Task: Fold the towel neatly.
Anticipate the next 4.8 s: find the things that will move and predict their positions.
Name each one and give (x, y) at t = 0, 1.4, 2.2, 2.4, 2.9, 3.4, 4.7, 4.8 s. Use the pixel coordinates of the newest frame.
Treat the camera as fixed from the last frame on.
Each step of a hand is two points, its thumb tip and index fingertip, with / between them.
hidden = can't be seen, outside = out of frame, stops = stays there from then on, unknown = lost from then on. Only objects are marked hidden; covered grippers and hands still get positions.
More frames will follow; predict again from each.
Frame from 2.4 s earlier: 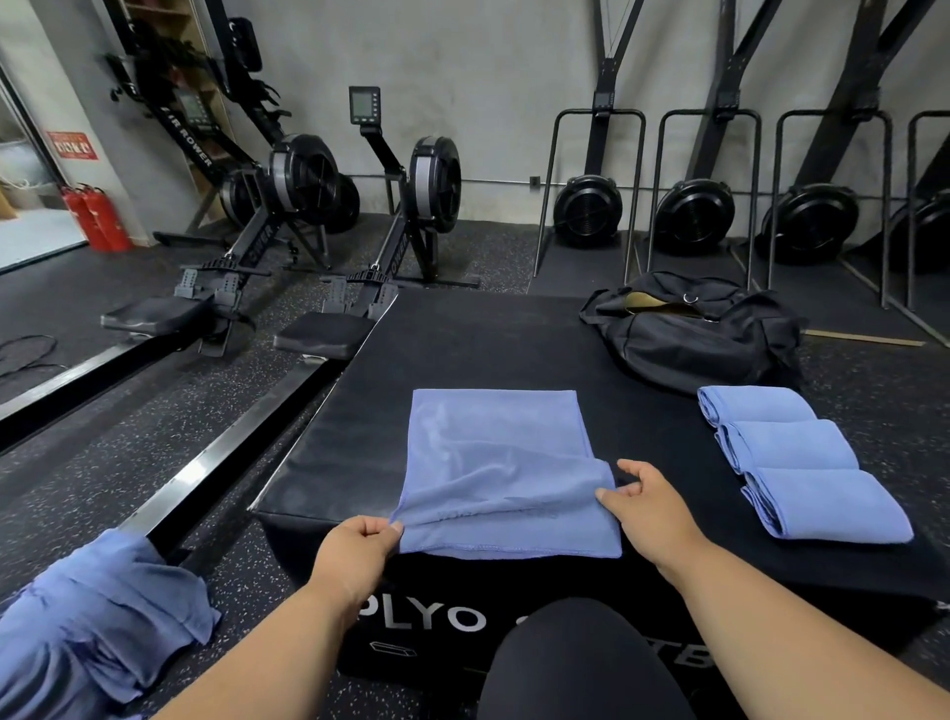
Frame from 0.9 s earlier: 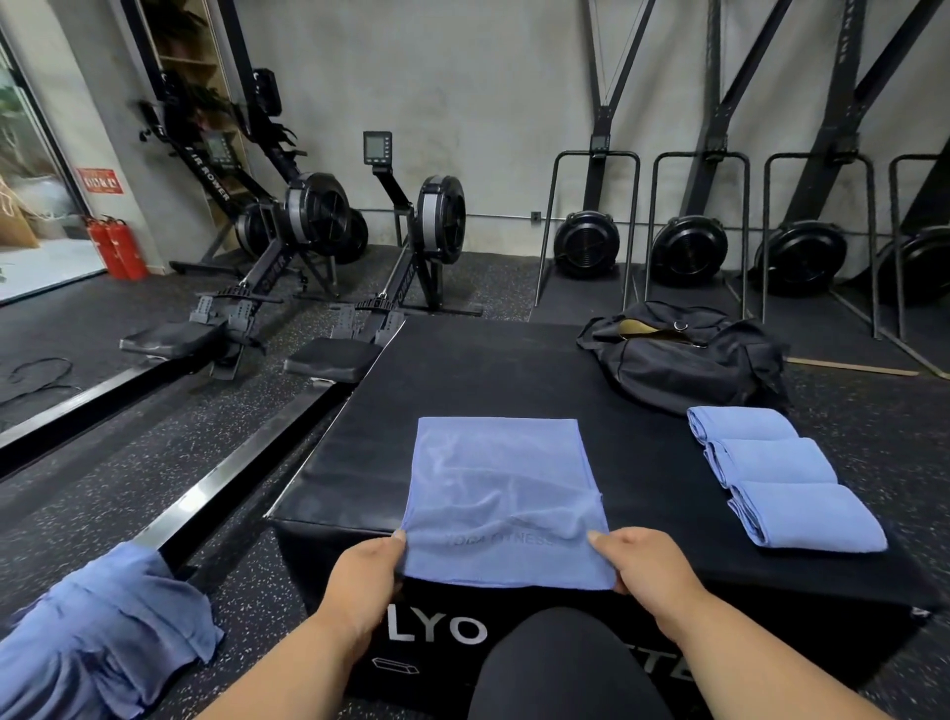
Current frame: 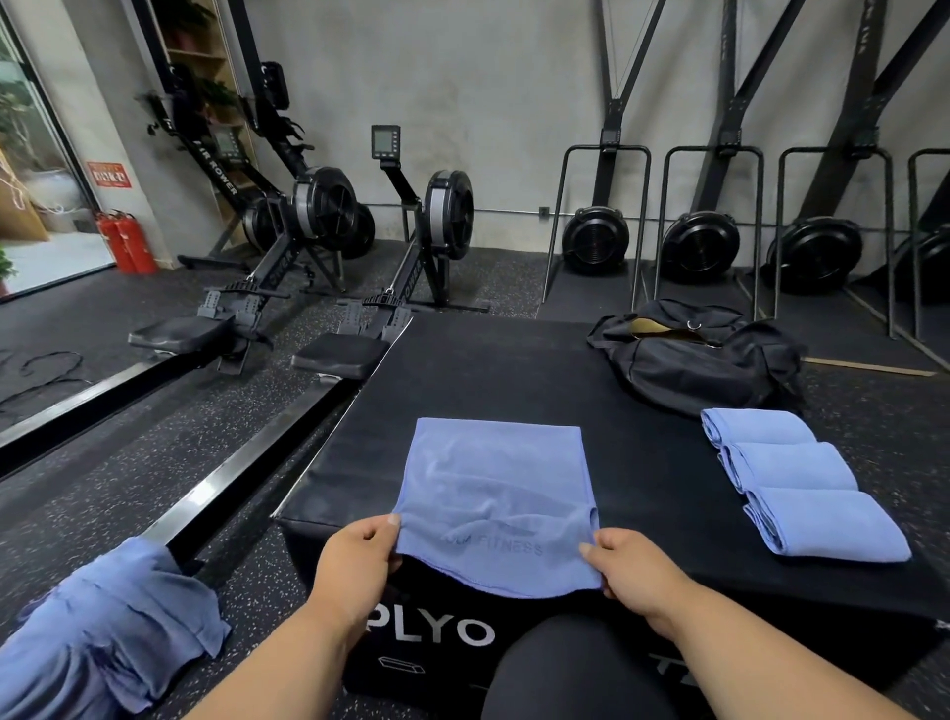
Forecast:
light blue towel: (497, 505) (484, 486) (459, 305) (468, 347) (471, 518) (468, 511) (386, 556) (376, 556)
left hand: (398, 517)/(409, 551) (335, 422)/(349, 405) (308, 197)/(309, 193) (352, 344)/(351, 351) (386, 552)/(373, 541) (436, 565)/(428, 526) (270, 540)/(276, 530) (253, 545)/(261, 535)
right hand: (584, 550)/(588, 571) (599, 401)/(584, 391) (605, 205)/(593, 197) (585, 350)/(579, 356) (554, 533)/(538, 505) (459, 526)/(447, 507) (530, 494)/(541, 495) (505, 476)/(513, 477)

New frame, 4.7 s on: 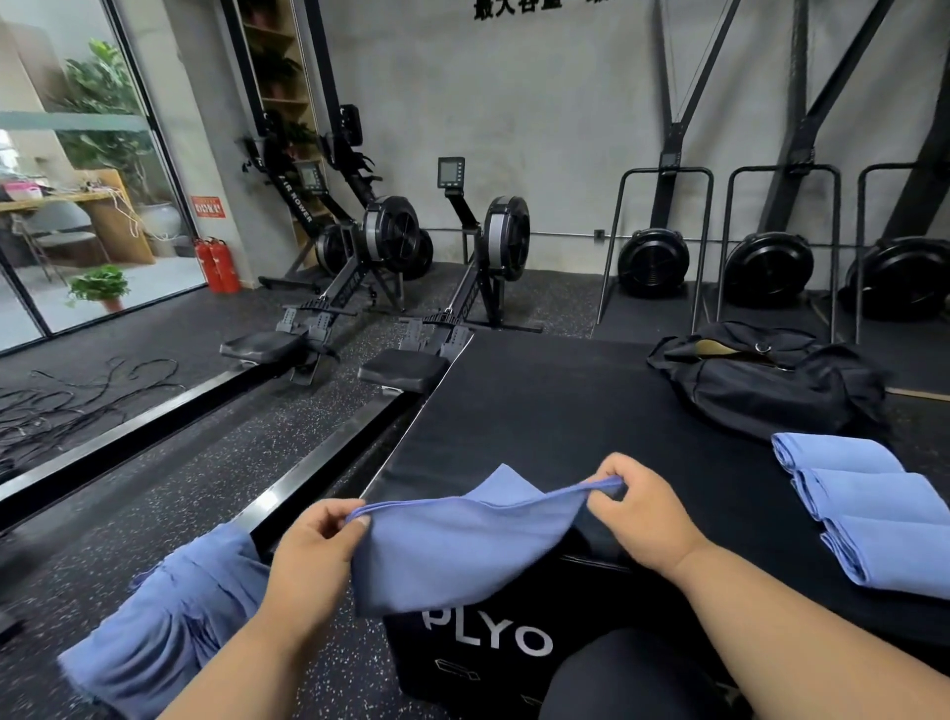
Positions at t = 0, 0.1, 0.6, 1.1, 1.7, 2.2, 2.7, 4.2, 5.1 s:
light blue towel: (463, 546) (453, 546) (418, 553) (417, 549) (580, 508) (626, 483) (601, 492) (594, 498) (610, 476)
left hand: (363, 522)/(369, 514) (348, 527)/(355, 518) (309, 569)/(314, 565) (300, 560)/(303, 553) (445, 464)/(440, 428) (509, 421)/(512, 407) (601, 500)/(584, 465) (501, 519)/(498, 506) (568, 547)/(571, 504)
right hand: (598, 501)/(609, 502) (573, 482)/(581, 483) (494, 486)/(495, 488) (493, 485)/(502, 489) (703, 447)/(704, 413) (745, 438)/(747, 413) (617, 500)/(620, 477) (700, 519)/(713, 527) (642, 518)/(622, 497)

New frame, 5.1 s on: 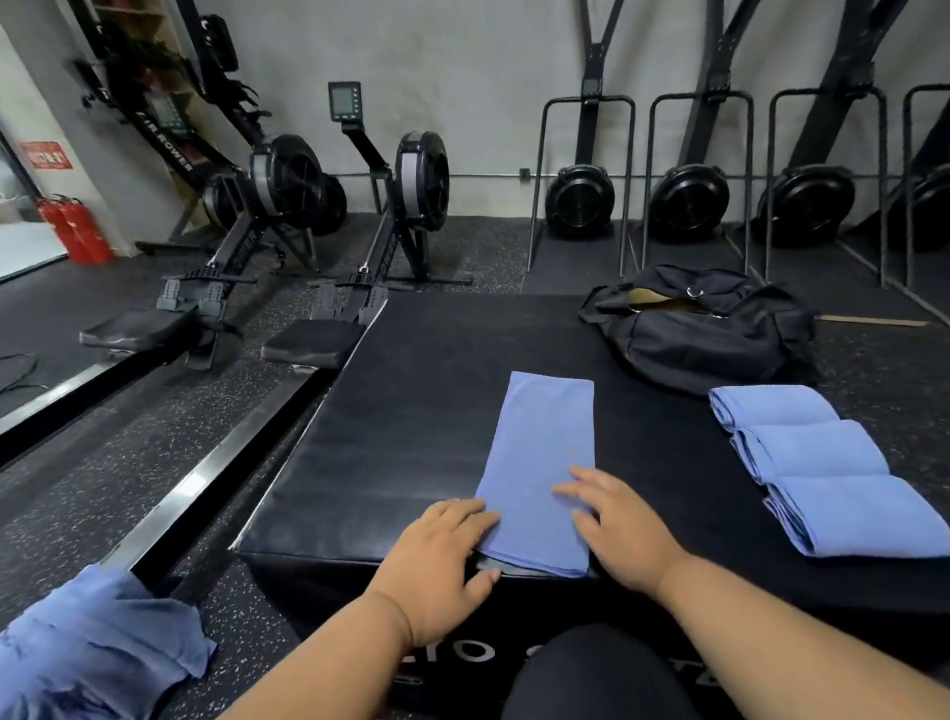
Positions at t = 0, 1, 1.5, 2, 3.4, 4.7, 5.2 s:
light blue towel: (540, 469) (541, 473) (540, 479) (535, 481) (532, 485) (524, 490) (521, 487)
left hand: (496, 568)/(497, 509) (496, 552)/(501, 546) (513, 585)/(509, 540) (484, 518)/(485, 543) (494, 517)/(474, 509) (477, 501)/(478, 490) (484, 491)/(470, 491)
right hand: (578, 512)/(555, 488) (593, 528)/(604, 556) (587, 528)/(593, 555) (592, 515)/(616, 551) (595, 521)/(578, 498) (576, 502)/(614, 529) (576, 500)/(592, 527)

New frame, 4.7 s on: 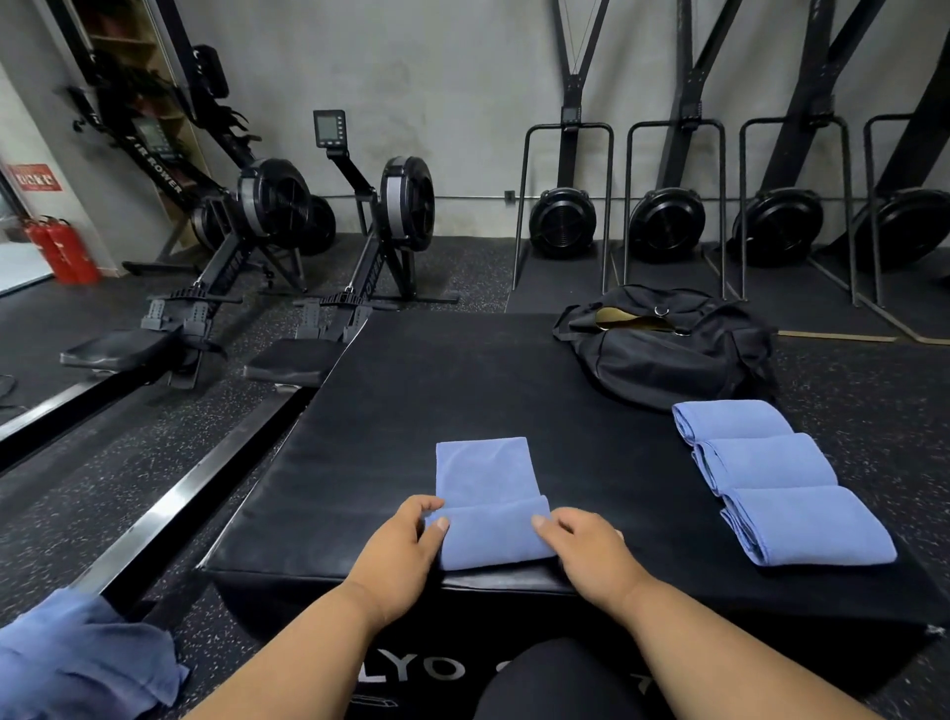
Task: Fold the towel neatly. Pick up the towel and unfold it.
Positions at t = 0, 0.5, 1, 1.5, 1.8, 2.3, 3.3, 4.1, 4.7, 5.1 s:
light blue towel: (488, 505) (488, 503) (487, 502) (479, 524) (472, 533) (472, 519) (475, 527) (472, 527) (471, 521) (499, 518)
left hand: (442, 516)/(445, 505) (451, 506)/(438, 506) (470, 561)/(467, 505) (441, 575)/(454, 572) (442, 569)/(434, 567) (435, 503)/(429, 513) (431, 496)/(424, 481) (454, 560)/(444, 487) (441, 515)/(413, 532) (475, 525)/(464, 534)
right hand: (539, 515)/(574, 542) (541, 514)/(556, 541) (532, 528)/(521, 497) (528, 580)/(522, 524) (523, 554)/(518, 548) (516, 499)/(537, 533) (515, 505)/(531, 522) (501, 552)/(501, 488) (512, 527)/(523, 513) (541, 531)/(543, 531)

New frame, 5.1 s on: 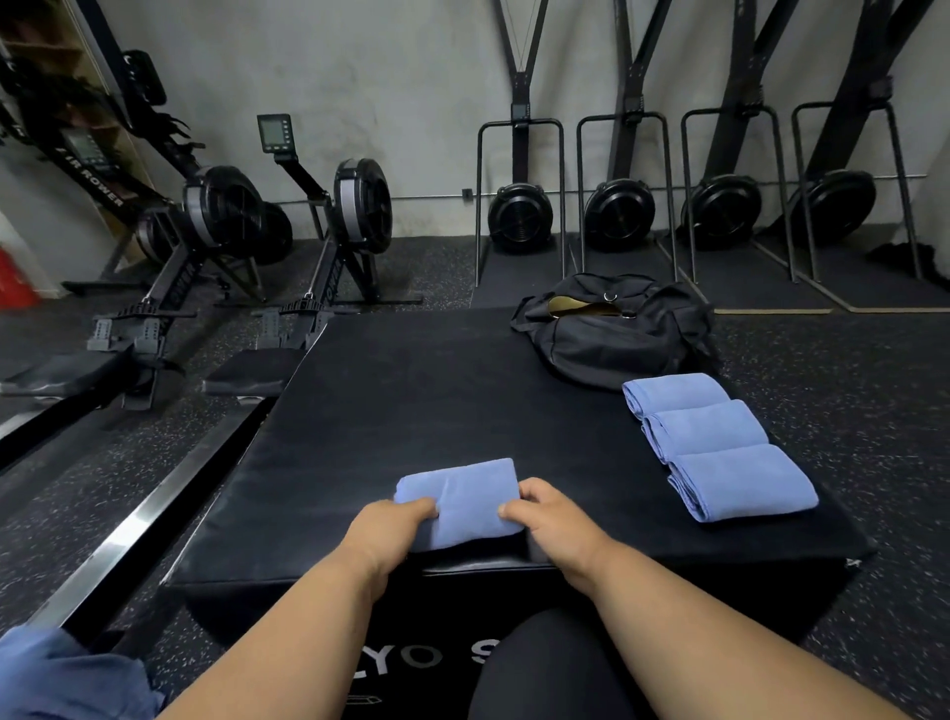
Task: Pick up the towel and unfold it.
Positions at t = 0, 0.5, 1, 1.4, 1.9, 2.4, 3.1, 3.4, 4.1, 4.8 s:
light blue towel: (460, 503) (579, 474) (676, 389) (675, 395) (670, 390) (682, 395) stops
left hand: (436, 511)/(427, 521) (545, 458)/(536, 458) (543, 486)/(523, 474) (544, 487)/(524, 474) (545, 487)/(523, 475) (545, 485)/(526, 472) (154, 625)/(187, 642) outside outside (84, 685)/(61, 671)
right hand: (498, 510)/(502, 511) (615, 464)/(621, 431) (717, 372)/(715, 347) (712, 373)/(715, 362) (666, 395)/(658, 379) (629, 425)/(626, 390) (280, 588)/(276, 555) (74, 687)/(82, 651) (121, 619)/(162, 589) (134, 624)/(178, 591)

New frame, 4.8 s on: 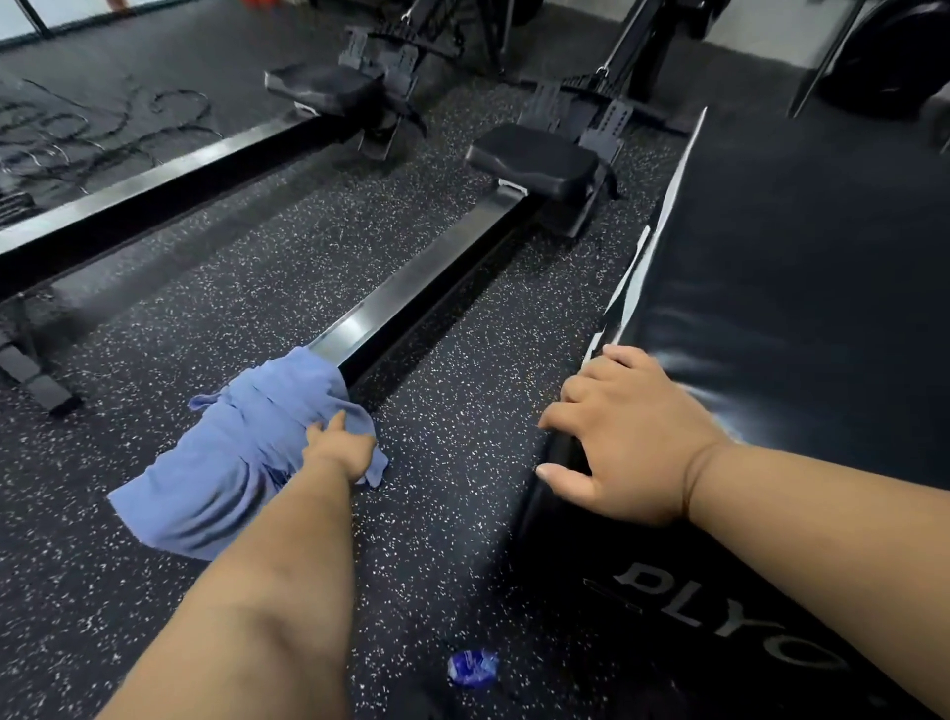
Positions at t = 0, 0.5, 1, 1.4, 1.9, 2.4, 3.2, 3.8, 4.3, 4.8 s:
light blue towel: (304, 404) (303, 404) (302, 408) (322, 431) (338, 452) (650, 675) outside outside outside outside
left hand: (365, 442)/(340, 413) (350, 423)/(321, 399) (331, 434)/(339, 433) (289, 395)/(300, 370) (266, 490)/(323, 396) unknown
right hand: (538, 467)/(556, 432) (535, 469)/(552, 434) (537, 471)/(551, 435) (539, 473)/(552, 432) (555, 483)/(547, 394) outside unknown

